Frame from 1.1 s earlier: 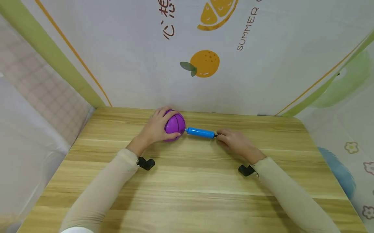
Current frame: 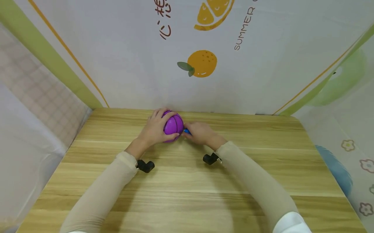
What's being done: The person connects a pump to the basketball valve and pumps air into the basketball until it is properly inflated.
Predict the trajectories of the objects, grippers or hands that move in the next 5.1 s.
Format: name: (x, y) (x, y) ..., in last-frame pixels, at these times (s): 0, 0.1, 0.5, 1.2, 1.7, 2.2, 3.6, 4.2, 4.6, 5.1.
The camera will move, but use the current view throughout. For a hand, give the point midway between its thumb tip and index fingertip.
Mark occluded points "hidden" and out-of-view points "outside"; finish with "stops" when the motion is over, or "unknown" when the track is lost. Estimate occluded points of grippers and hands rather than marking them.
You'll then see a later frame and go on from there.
blue hand pump: (199, 133) (199, 133) (200, 133) (202, 134) (203, 134) (203, 134) (205, 135) stops
right hand: (181, 133) (181, 133) (183, 133) (184, 134) (185, 135) (186, 135) (189, 136) stops

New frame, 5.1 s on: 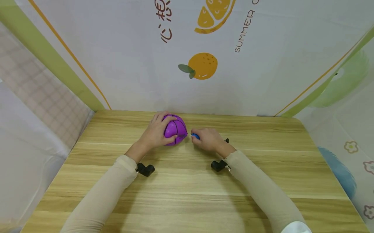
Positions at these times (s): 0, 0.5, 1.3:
blue hand pump: (208, 138) (230, 133) (230, 136)
right hand: (192, 139) (212, 135) (216, 137)

